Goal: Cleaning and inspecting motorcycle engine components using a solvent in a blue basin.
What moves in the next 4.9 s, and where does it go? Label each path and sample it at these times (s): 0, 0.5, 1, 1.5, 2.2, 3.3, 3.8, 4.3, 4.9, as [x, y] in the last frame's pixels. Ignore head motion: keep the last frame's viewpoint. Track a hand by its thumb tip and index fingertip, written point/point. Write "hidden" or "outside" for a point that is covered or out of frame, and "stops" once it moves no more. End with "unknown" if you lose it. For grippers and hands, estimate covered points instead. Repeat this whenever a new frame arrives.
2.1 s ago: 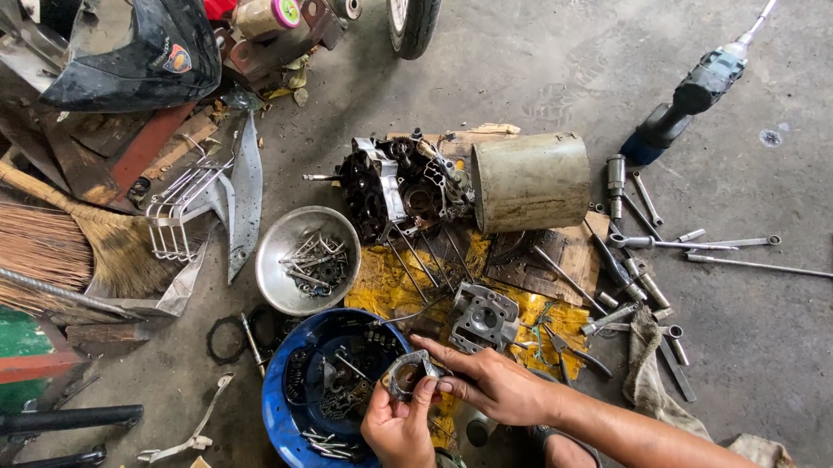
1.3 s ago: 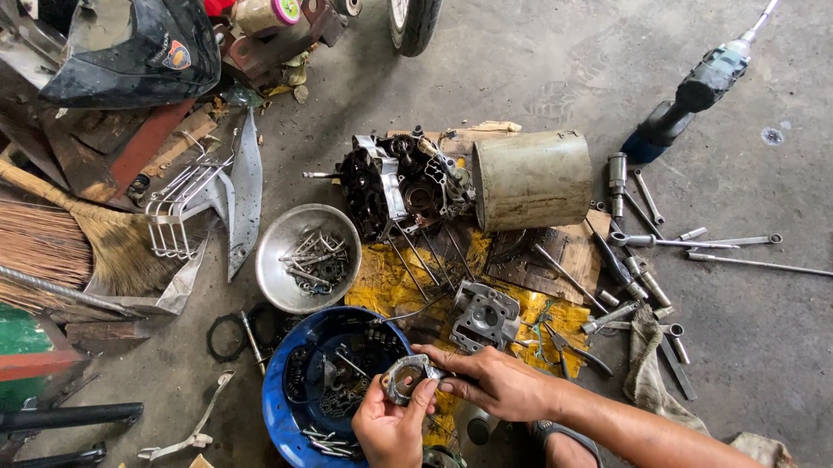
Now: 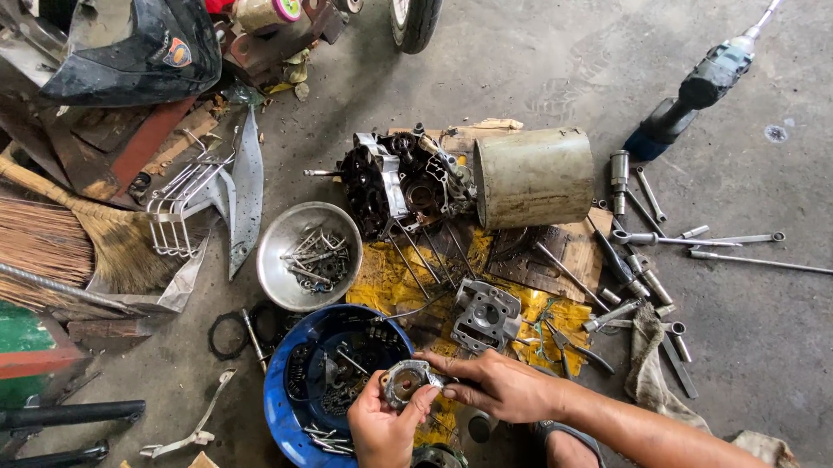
triangular metal engine cover: [407, 383] [408, 384] [408, 385] [407, 385] [407, 386] [377, 365] [385, 368] [344, 378] [336, 394]
blue-handled scraper knife: [440, 380] [440, 381] [442, 380] [442, 384] [436, 380] [410, 379] [409, 370] [379, 373] [528, 381]
left hand: [432, 386]/[417, 376] [433, 389]/[417, 376] [432, 387]/[417, 380] [434, 389]/[419, 376] [432, 388]/[420, 378] [395, 382]/[387, 364] [400, 387]/[395, 371] [355, 393]/[336, 350] [332, 400]/[331, 360]
right hand: [449, 393]/[415, 349] [451, 397]/[416, 350] [452, 394]/[419, 352] [453, 397]/[419, 354] [445, 395]/[416, 356] [420, 393]/[397, 348] [416, 382]/[400, 354] [380, 392]/[369, 360] [440, 330]/[431, 294]

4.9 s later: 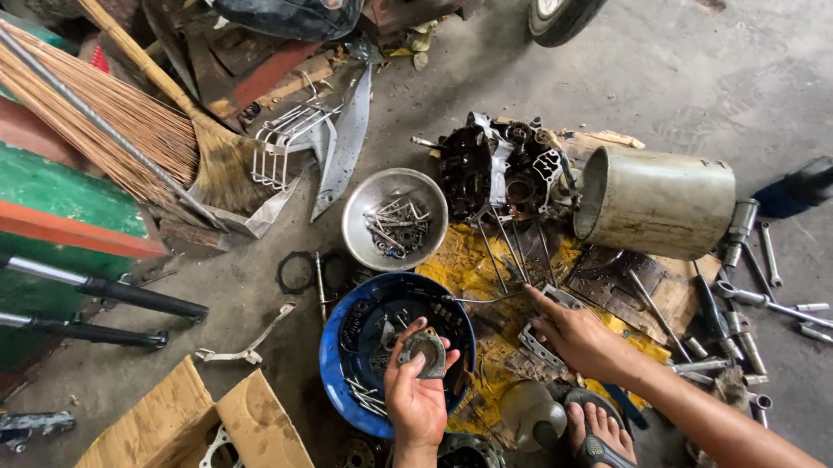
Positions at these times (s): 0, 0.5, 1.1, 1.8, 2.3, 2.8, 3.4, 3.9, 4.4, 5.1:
triangular metal engine cover: [423, 354] [471, 350] [492, 357] [422, 389] [337, 459] outside [324, 465] [327, 465] [335, 460] [348, 454]
blue-handled scraper knife: [620, 400] [514, 351] [520, 360] [457, 369] [376, 437] [356, 455] [367, 442] [375, 447] [378, 460] [385, 434]
left hand: [420, 357]/[422, 321] [427, 348]/[456, 321] [459, 350]/[477, 340] [390, 384]/[408, 359] [292, 449]/[307, 421] outside/[281, 435] [282, 466]/[296, 414] outside/[298, 421] [294, 465]/[306, 413] [304, 455]/[315, 409]
right hand: [534, 323]/[529, 287] [526, 374]/[531, 359] [532, 378]/[541, 374] [473, 391]/[474, 378] [385, 460]/[396, 450] outside/[378, 462] [380, 467]/[387, 455] outside/[398, 460] outside [396, 458]/[411, 451]

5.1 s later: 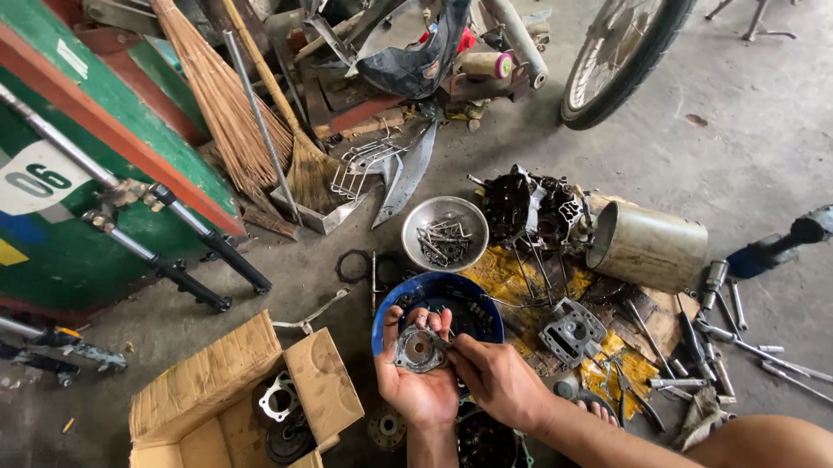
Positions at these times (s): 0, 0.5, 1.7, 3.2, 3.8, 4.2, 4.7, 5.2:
blue-handled scraper knife: [445, 344] [443, 357] hidden [446, 366] [485, 422] [499, 416] [547, 393] [541, 387]
left hand: [388, 343]/[399, 314] [384, 344]/[394, 311] [390, 344]/[403, 309] [387, 334]/[402, 307] [387, 333]/[425, 300] [353, 356]/[408, 329] [356, 365]/[415, 339] [351, 348]/[421, 340]
right hand: [452, 362]/[463, 360] [452, 371]/[459, 365] [458, 374]/[464, 365] [453, 381]/[461, 374] [446, 353]/[437, 362] [475, 356]/[471, 371] [451, 394]/[455, 363] [447, 386]/[444, 334]

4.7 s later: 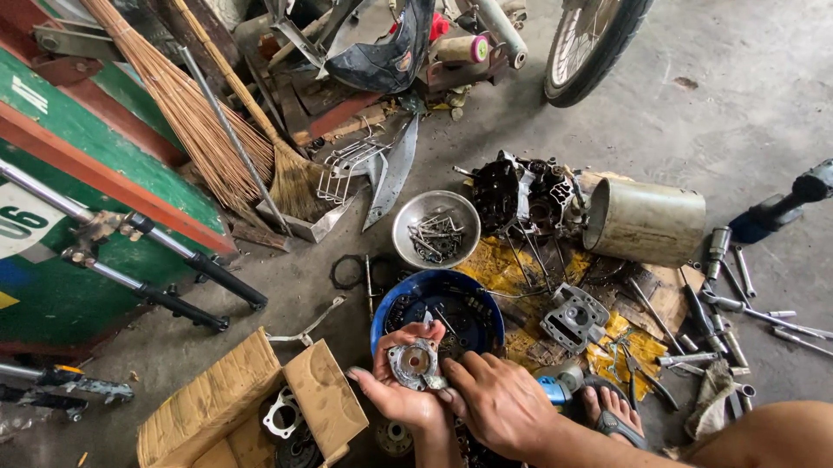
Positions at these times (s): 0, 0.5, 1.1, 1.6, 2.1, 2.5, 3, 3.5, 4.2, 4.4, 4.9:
triangular metal engine cover: [415, 363] [416, 368] [419, 369] [428, 363] [456, 322] [476, 305] [477, 307] [472, 309] [481, 304] [485, 286] [492, 291]
blue-handled scraper knife: [544, 387] [536, 384] [538, 385] [547, 385] [470, 315] [491, 293] [520, 278] [552, 280] [516, 293] [574, 339] [509, 301]
left hand: [350, 373]/[408, 341] [341, 358]/[412, 343] [350, 353]/[420, 347] [358, 339]/[433, 340] [395, 311]/[454, 301] [422, 294]/[475, 287] [424, 293]/[476, 287] [424, 291]/[470, 284] [425, 282]/[480, 280] [429, 288]/[475, 261] [457, 293]/[481, 272]
right hand: [446, 396]/[448, 364] [440, 390]/[433, 336] [439, 389]/[438, 344] [450, 379]/[450, 349] [479, 329]/[476, 300] [495, 305]/[491, 293] [525, 285]/[515, 287] [546, 285]/[555, 259] [517, 299]/[503, 298] [512, 290]/[500, 297] [514, 312]/[517, 309]

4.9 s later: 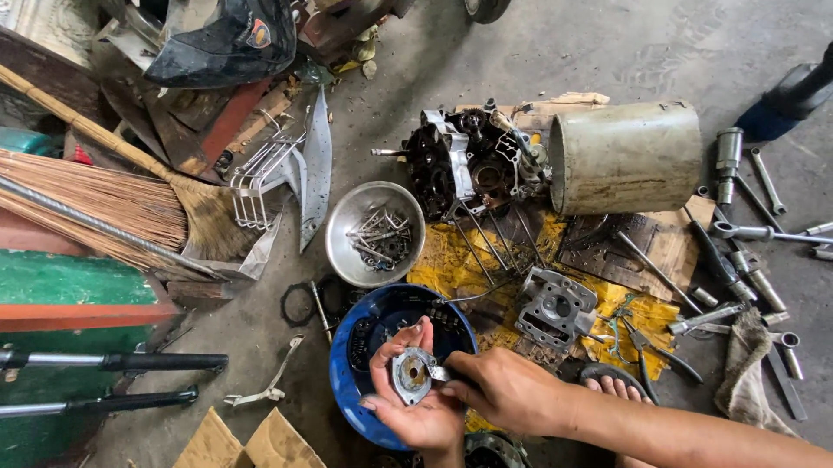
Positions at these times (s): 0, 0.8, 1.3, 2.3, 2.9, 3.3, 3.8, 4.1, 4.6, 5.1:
triangular metal engine cover: [414, 373] [433, 370] [426, 364] [424, 378] [421, 375] [418, 379] stops
blue-handled scraper knife: [441, 373] [456, 347] [454, 348] [450, 352] [443, 369] [446, 358] [445, 359] [442, 367] stops
left hand: [360, 402]/[400, 343] [373, 348]/[440, 333] [378, 346]/[423, 330] [359, 357]/[431, 341] [346, 361]/[424, 346] [347, 362]/[421, 351] [346, 366]/[425, 355] [344, 364]/[421, 352] [345, 367]/[422, 357] [343, 367]/[415, 354]
right hand: [447, 394]/[456, 378] [464, 363]/[467, 349] [508, 302]/[503, 285] [469, 366]/[457, 350] [464, 380]/[461, 367] [461, 377]/[454, 359] [463, 378]/[453, 358] [460, 382]/[454, 365] [459, 384]/[452, 365] [451, 385]/[447, 371]

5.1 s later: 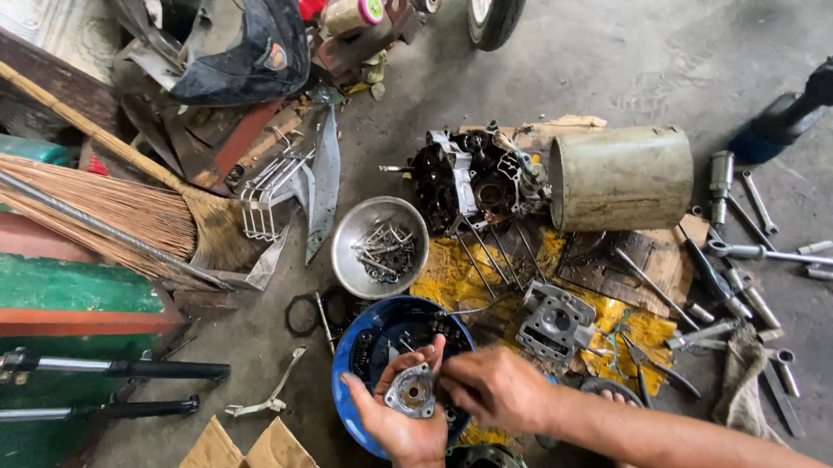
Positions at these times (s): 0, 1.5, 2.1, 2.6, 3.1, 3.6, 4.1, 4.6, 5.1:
triangular metal engine cover: [413, 391] [413, 389] [367, 399] [311, 444] [344, 438] [350, 436] [378, 414] [409, 395] [412, 395]
blue-handled scraper knife: [439, 373] [535, 377] [619, 304] [655, 364] [619, 376] [599, 342] stops
small wooden-handled brush: hidden hidden [476, 385] [476, 385] [476, 385] [465, 388] [429, 371] [433, 390] [431, 386]
left hand: [343, 377]/[414, 364] [341, 397]/[397, 382] [322, 400]/[349, 369] [275, 441]/[298, 413] [326, 418]/[337, 409] [325, 429]/[343, 409] [358, 405]/[372, 377] [371, 388]/[410, 359] [365, 387]/[413, 350]
right hand: [449, 394]/[445, 380] [455, 421]/[457, 409] [608, 317]/[611, 311] [603, 321]/[600, 300] [532, 336]/[519, 313] [443, 409]/[435, 401] [407, 395]/[400, 385] [411, 396]/[402, 389] [410, 395]/[410, 390]

